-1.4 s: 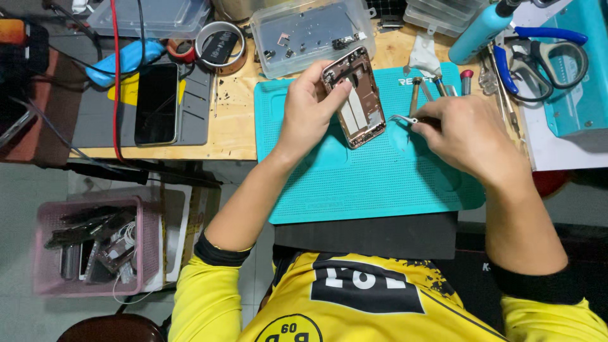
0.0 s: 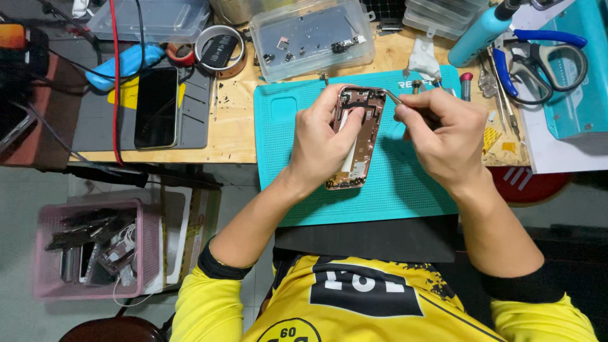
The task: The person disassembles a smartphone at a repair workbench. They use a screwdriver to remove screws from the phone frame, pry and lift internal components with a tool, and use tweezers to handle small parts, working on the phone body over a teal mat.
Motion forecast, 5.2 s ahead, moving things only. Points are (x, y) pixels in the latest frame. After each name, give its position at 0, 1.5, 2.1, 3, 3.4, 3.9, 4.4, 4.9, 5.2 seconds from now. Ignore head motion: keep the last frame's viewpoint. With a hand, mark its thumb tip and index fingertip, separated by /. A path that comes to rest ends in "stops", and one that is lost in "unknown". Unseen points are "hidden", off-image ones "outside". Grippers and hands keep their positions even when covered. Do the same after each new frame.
curved metal tweezers: (410, 109) (406, 110) (410, 110) (401, 113) stops
right hand: (402, 107)/(402, 103) (397, 107)/(396, 101) (399, 109)/(402, 100) (392, 114)/(403, 109) stops

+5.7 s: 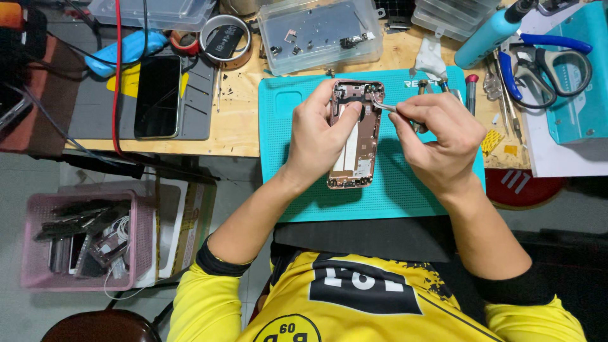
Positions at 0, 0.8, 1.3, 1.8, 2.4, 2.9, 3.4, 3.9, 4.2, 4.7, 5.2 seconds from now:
left hand: (358, 104)/(358, 92) (360, 105)/(360, 91) (363, 108)/(358, 74) (360, 105)/(357, 80) (362, 106)/(359, 81) (362, 108)/(360, 82) (363, 109)/(362, 85) (363, 109)/(362, 83) stops

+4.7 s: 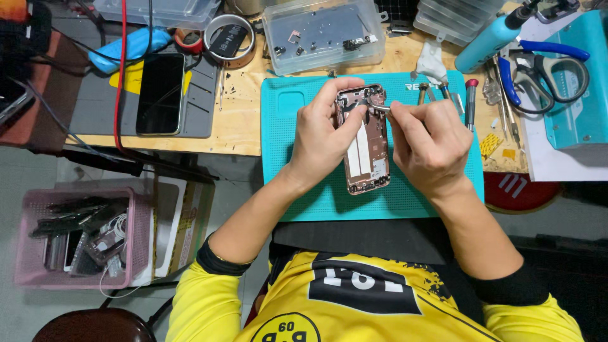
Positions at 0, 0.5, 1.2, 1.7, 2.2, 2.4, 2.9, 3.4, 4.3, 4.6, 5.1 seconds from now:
rose-gold phone housing: (363, 139) (363, 139) (363, 139) (362, 141) (361, 133) (365, 127) (377, 117) (384, 118) (368, 115) (363, 115) (360, 116)
curved metal tweezers: (391, 110) (396, 110) (390, 111) (389, 111) (416, 109) (421, 110) (392, 98) (406, 101) (395, 97) (402, 104) (384, 120)
black flex cable: (359, 103) (359, 103) (358, 105) (357, 107) (361, 99) (360, 93) (364, 96) (374, 99) (353, 97) (346, 98) (344, 101)
left hand: (364, 109)/(362, 84) (362, 109)/(360, 84) (363, 110)/(359, 85) (362, 112)/(359, 86) (357, 103)/(355, 77) (355, 96)/(356, 72) (365, 106)/(362, 71) (373, 118)/(368, 68) (361, 108)/(349, 67) (356, 106)/(344, 69) (352, 108)/(338, 74)
right hand: (394, 113)/(396, 104) (391, 113)/(397, 103) (391, 114)/(394, 105) (393, 114)/(393, 105) (405, 111)/(412, 99) (398, 114)/(408, 98) (373, 105)/(378, 83) (390, 96)/(389, 94) (381, 95)/(382, 77) (394, 101)/(391, 88) (386, 108)/(374, 104)

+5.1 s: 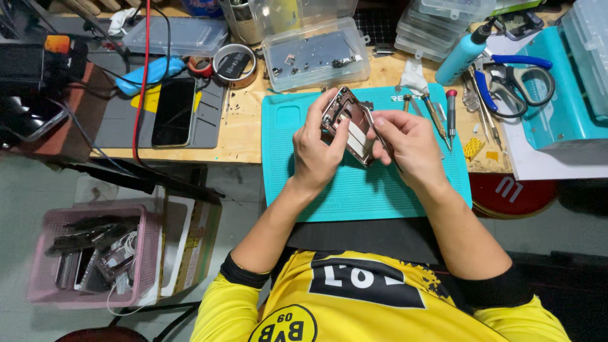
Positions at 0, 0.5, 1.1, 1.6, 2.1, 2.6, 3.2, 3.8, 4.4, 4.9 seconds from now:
rose-gold phone housing: (352, 126) (354, 126) (350, 127) (347, 133) (348, 115) (351, 122) (348, 121) (351, 103) (365, 117) (362, 119)
curved metal tweezers: (376, 131) (360, 125) (361, 123) (495, 43) (429, 99) (388, 124) (379, 132) (504, 48) (402, 115) (365, 120)
blue bottle with black nozzle: (461, 59) (461, 59) (461, 59) (461, 57) (420, 112) (389, 130) (380, 131) (473, 53) (456, 52) (456, 52)
left hand: (345, 119)/(331, 89) (349, 120)/(335, 88) (338, 114)/(338, 105) (332, 120)/(335, 114) (331, 131)/(332, 126) (331, 147)/(329, 136) (328, 145)/(328, 138) (327, 125)/(328, 119) (343, 126)/(344, 120) (349, 137)/(350, 113)
right hand: (377, 120)/(367, 117) (365, 118)/(358, 116) (366, 125)/(363, 119) (435, 46)/(475, 29) (411, 121)/(417, 96) (387, 151)/(404, 126) (380, 157)/(385, 124) (455, 44)/(486, 39) (389, 131)/(397, 102) (349, 138)/(348, 121)

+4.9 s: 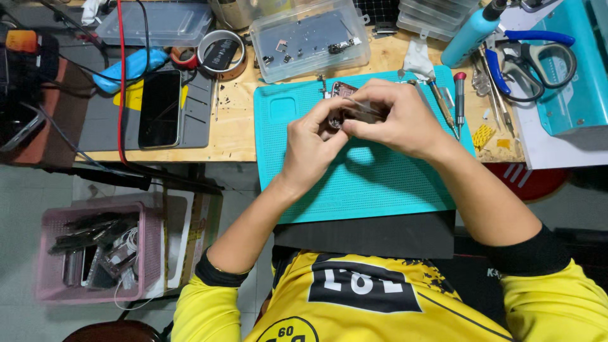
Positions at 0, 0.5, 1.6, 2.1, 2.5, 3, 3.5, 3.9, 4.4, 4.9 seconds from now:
rose-gold phone housing: (363, 108) (367, 111) (362, 115) (360, 113) (318, 109) (270, 111) (256, 114) (272, 116) (349, 122) (362, 114)
curved metal tweezers: (366, 109) (364, 107) (369, 117) (390, 100) (438, 41) (410, 42) (339, 50) (321, 78) (396, 93) (406, 91)
black flex cable: hidden hidden (349, 129) (363, 114) (402, 55) (387, 55) (322, 76) (306, 90) (306, 93) (305, 96)
left hand: (350, 128)/(349, 102) (357, 137)/(343, 74) (350, 141)/(340, 82) (346, 137)/(331, 79) (291, 118)/(274, 76) (238, 113)/(232, 84) (221, 119)/(218, 93) (238, 119)/(237, 97) (317, 108)/(326, 100) (350, 121)/(357, 107)
right hand: (349, 129)/(348, 110) (352, 119)/(358, 111) (359, 127)/(355, 120) (379, 111)/(374, 107) (408, 61)/(416, 54) (387, 54)/(392, 55) (327, 62)/(326, 56) (321, 91)/(314, 68) (375, 104)/(372, 101) (384, 100)/(384, 104)

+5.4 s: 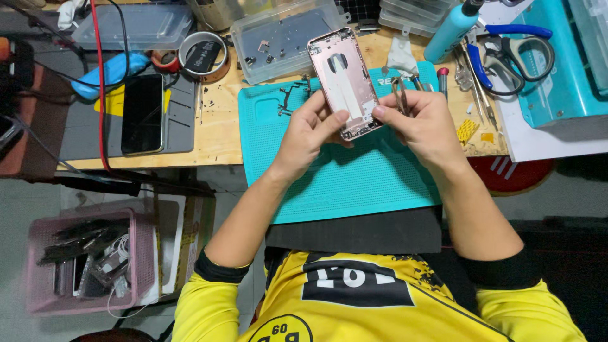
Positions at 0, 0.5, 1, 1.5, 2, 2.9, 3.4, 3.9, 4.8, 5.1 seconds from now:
rose-gold phone housing: (346, 85) (328, 89) (335, 65) (329, 66) (347, 67) (357, 63) (362, 63) (363, 64) (360, 72) (339, 96)
curved metal tweezers: (401, 98) (386, 106) (397, 98) (415, 90) (403, 96) (417, 95) (423, 95) (423, 95) (420, 95) (408, 103)
left hand: (341, 112)/(348, 90) (318, 114)/(342, 80) (322, 101)/(341, 93) (330, 108)/(340, 97) (332, 109)/(348, 100) (323, 104)/(344, 94) (329, 109)/(348, 98) (331, 111)/(348, 99) (344, 125)/(354, 101) (340, 143)/(351, 85)
right hand: (377, 111)/(377, 110) (365, 115)/(358, 118) (371, 113)/(371, 110) (382, 108)/(383, 84) (376, 107)/(376, 101) (385, 110)/(386, 107) (390, 109)/(391, 104) (391, 109)/(392, 104) (390, 108)/(389, 105) (382, 119)/(379, 118)

